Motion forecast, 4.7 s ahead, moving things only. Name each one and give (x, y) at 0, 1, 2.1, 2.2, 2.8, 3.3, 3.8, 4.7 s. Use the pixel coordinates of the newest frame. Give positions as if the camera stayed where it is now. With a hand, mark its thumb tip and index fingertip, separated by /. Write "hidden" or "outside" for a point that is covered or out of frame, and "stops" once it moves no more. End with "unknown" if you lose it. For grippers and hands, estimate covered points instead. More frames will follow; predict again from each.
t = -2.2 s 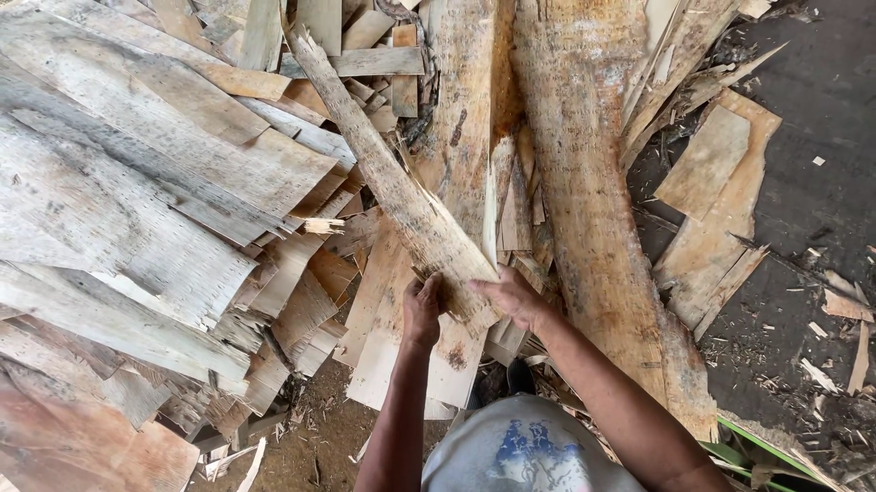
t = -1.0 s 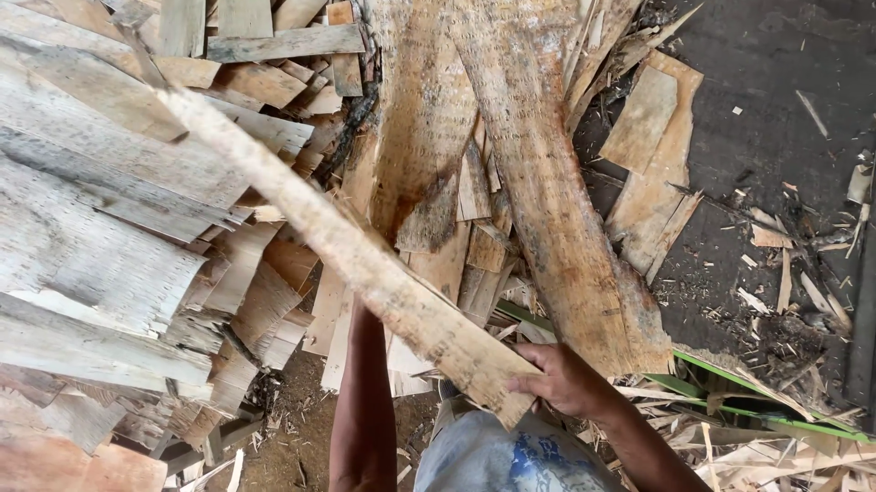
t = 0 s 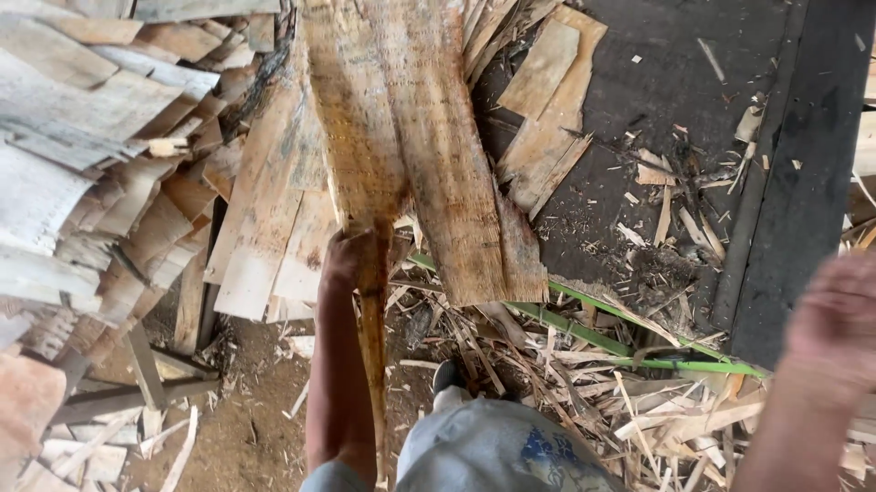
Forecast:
narrow wood veneer strip: (550, 146) (717, 129) (680, 106) (649, 94) (695, 164) (731, 214) (807, 202) (778, 223)
wide speckled wood veneer sheet: (353, 116) (523, 196) (544, 181) stops
green cutter blade lever with black handle: hidden (875, 149) (875, 149) (875, 149) (875, 149) (875, 149) outside (814, 246)
left hand: (368, 232)/(371, 234) (424, 277)/(431, 267) (512, 242)/(501, 223) (544, 229)/(537, 213) (640, 265)/(642, 250) (679, 343)/(676, 330) (739, 311)/(736, 271) (733, 302)/(725, 267)
right hand: outside/(855, 302) (612, 237)/(668, 230) (643, 245)/(650, 223) (622, 260)/(636, 236) (653, 315)/(650, 309) (755, 382)/(756, 365) outside (758, 442)/(781, 429)

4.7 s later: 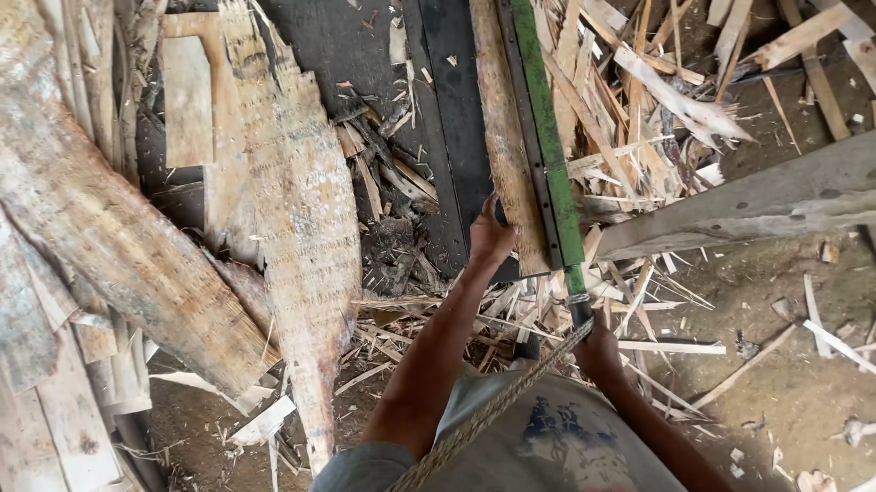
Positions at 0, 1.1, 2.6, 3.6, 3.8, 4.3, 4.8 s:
narrow wood veneer strip: (504, 130) (393, 148) (378, 164) (337, 173) (335, 142) (436, 161) (454, 164)
green cutter blade lever with black handle: (542, 137) (576, 106) (571, 55) (553, 88) (548, 71) (594, 103) (577, 128)
left hand: (508, 226)/(490, 190) (233, 318)/(246, 320) (327, 215)/(329, 205) (318, 162)/(331, 155) (316, 155)/(321, 134) (462, 269)/(432, 253) (478, 307)/(461, 276)
right hand: (578, 335)/(590, 311) (626, 331)/(648, 298) (661, 330)/(667, 275) (605, 303)/(610, 293) (611, 309)/(620, 287) (627, 325)/(648, 297) (625, 354)/(633, 318)

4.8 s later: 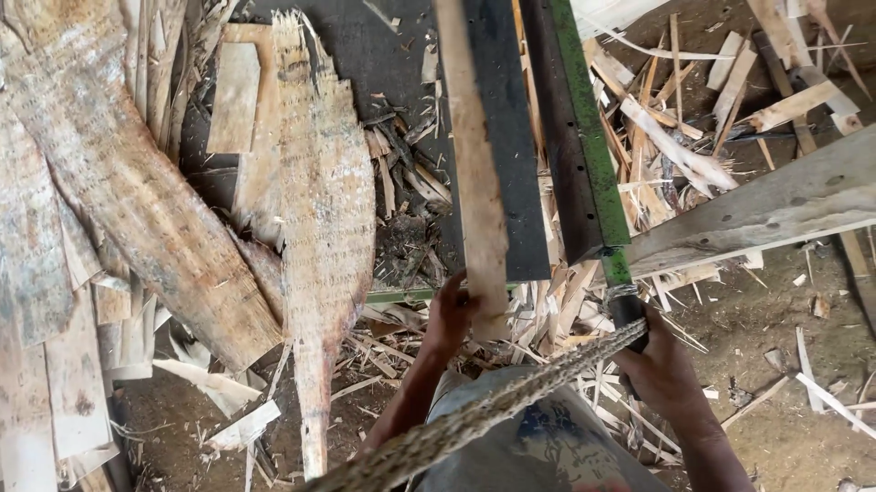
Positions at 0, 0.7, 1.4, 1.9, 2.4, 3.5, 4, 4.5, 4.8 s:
narrow wood veneer strip: (475, 171) (541, 156) (538, 182) (508, 176) (471, 187) outside outside stops
wide speckled wood veneer sheet: (326, 191) (326, 191) (326, 191) (326, 191) (326, 191) (326, 191) (354, 209) (346, 189) (363, 112)
green cutter blade lever with black handle: (578, 130) (579, 161) (566, 181) (561, 171) (551, 144) hidden hidden (614, 60) (614, 60)
left hand: (479, 295)/(468, 266) (542, 254)/(523, 222) (532, 245)/(520, 211) (500, 255)/(487, 225) (458, 347)/(454, 323) outside unknown
right hand: (608, 339)/(620, 310) (615, 371)/(639, 319) (575, 352)/(597, 323) (576, 366)/(596, 329) (562, 343)/(587, 308) (419, 338)/(411, 326) (385, 372)/(395, 370) (355, 346)/(357, 342) (381, 242)/(386, 220)

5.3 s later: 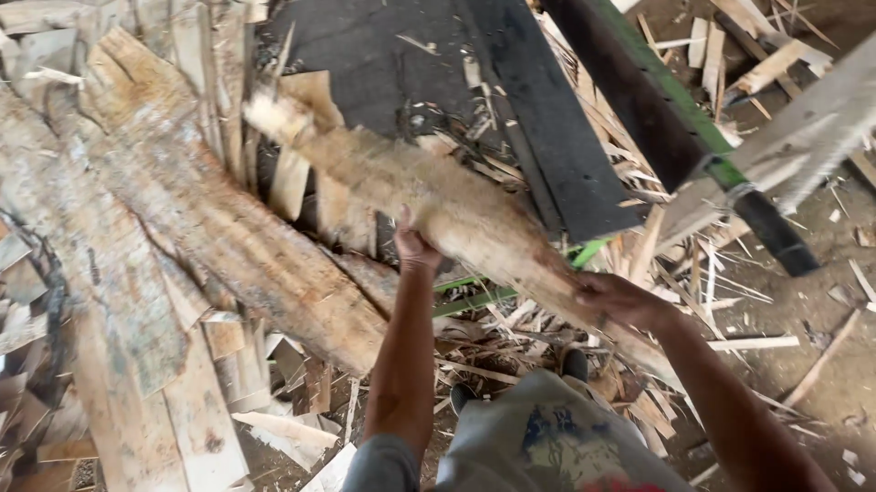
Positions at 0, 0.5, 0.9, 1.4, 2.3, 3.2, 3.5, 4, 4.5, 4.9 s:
wide speckled wood veneer sheet: (431, 205) (376, 187) (377, 231) (409, 214) (446, 204) (482, 147) (516, 195) (509, 174) (520, 172) (456, 190)
green cutter blade lever with black handle: (637, 82) (637, 82) (613, 105) (600, 120) (594, 129) (583, 132) (581, 138) (575, 141) (567, 165) (550, 149)
left hand: (407, 204)/(439, 202) (396, 214)/(401, 210) (361, 233)/(365, 230) (424, 217)/(432, 215) (455, 218)/(465, 226) (480, 185)/(481, 183) (498, 256)/(475, 243) (501, 245)/(480, 228) (510, 226)/(491, 205) (449, 265)/(433, 242)
right hand: (578, 295)/(569, 287) (649, 249)/(651, 238) (689, 278)/(680, 240) (663, 291)/(660, 252) (651, 277)/(654, 253) (641, 289)/(644, 274) (642, 290)/(643, 273) (639, 280)/(639, 271) (602, 323)/(609, 307) (598, 312)/(613, 294)

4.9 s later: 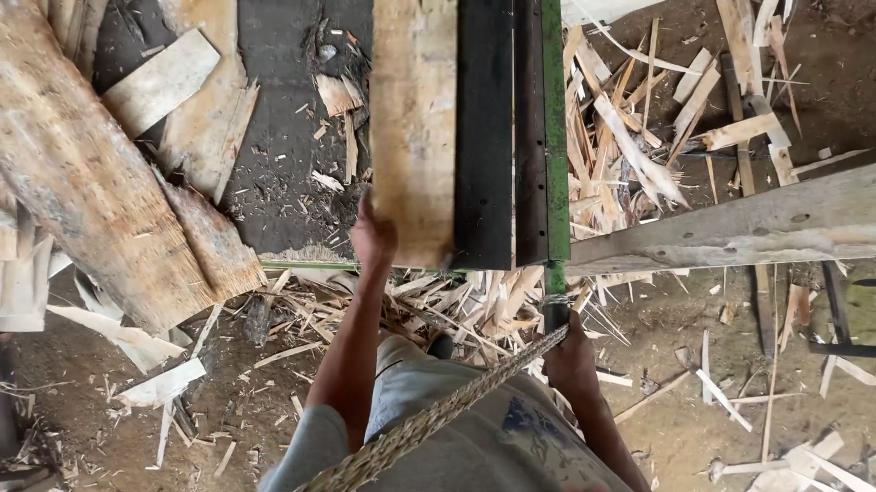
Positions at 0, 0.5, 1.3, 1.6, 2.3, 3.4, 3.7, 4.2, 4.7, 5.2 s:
wide speckled wood veneer sheet: (413, 130) (416, 120) (494, 130) (494, 134) (475, 105) (398, 137) (406, 142) (403, 139) (359, 75) (413, 120)
green cutter blade lever with black handle: (546, 123) (561, 110) (578, 116) (580, 127) (549, 116) (557, 153) (563, 157) (564, 133) (560, 144) (573, 141)
left hand: (385, 219)/(371, 186) (451, 205)/(437, 191) (459, 201)/(450, 167) (458, 193)/(450, 165) (434, 176)/(431, 143) (325, 120)/(346, 100) (335, 115)/(358, 103) (328, 111)/(343, 106) (269, 133)/(294, 127) (369, 148)/(374, 148)
right hand: (535, 332)/(556, 312) (556, 342)/(573, 318) (575, 342)/(588, 313) (579, 349)/(590, 325) (549, 332)/(562, 316) (551, 359)/(572, 329) (552, 350)/(565, 328) (545, 356)/(565, 335) (552, 354)/(579, 330) (560, 363)/(581, 342)

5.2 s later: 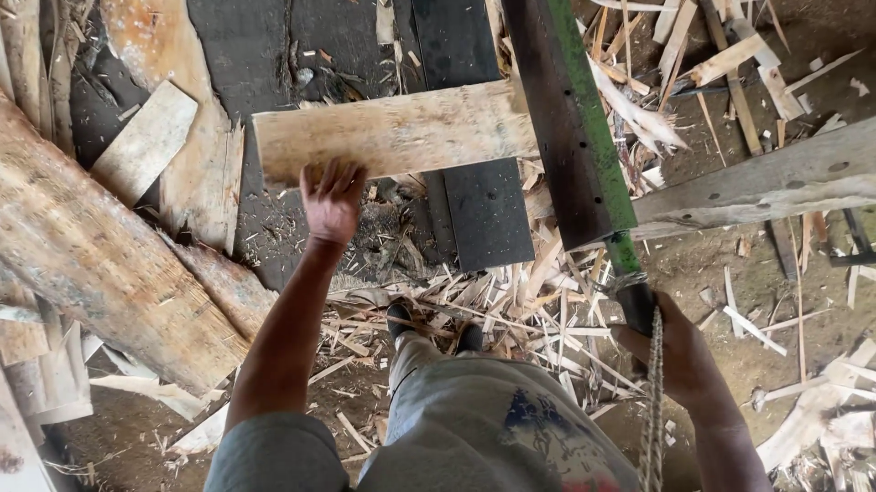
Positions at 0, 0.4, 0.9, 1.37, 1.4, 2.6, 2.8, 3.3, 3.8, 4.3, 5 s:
wide speckled wood veneer sheet: (394, 133) (400, 137) (412, 135) (409, 139) (410, 137) (385, 130) (387, 127) (361, 149) (361, 197) (429, 137) (447, 106)
green cutter blade lever with black handle: (568, 116) (543, 116) (555, 109) (541, 105) (543, 103) (540, 69) (528, 81) (517, 89) (538, 90) (528, 90) (514, 94)
left hand: (358, 173)/(362, 171) (355, 189)/(365, 169) (338, 177)/(287, 178) (330, 204)/(289, 183) (334, 192)/(285, 177) (377, 159)/(378, 166) (381, 158)/(382, 165) (353, 170)/(354, 177) (378, 243)/(349, 233) (407, 187)/(394, 163) (416, 149)/(413, 121)
right hand: (616, 334)/(626, 307) (591, 321)/(606, 293) (603, 320)/(618, 290) (594, 314)/(611, 287) (594, 313)/(611, 285) (618, 297)/(626, 256) (585, 292)/(587, 274) (570, 304)/(575, 286) (592, 311)/(593, 289) (596, 315)/(595, 285) (570, 298)/(575, 277)

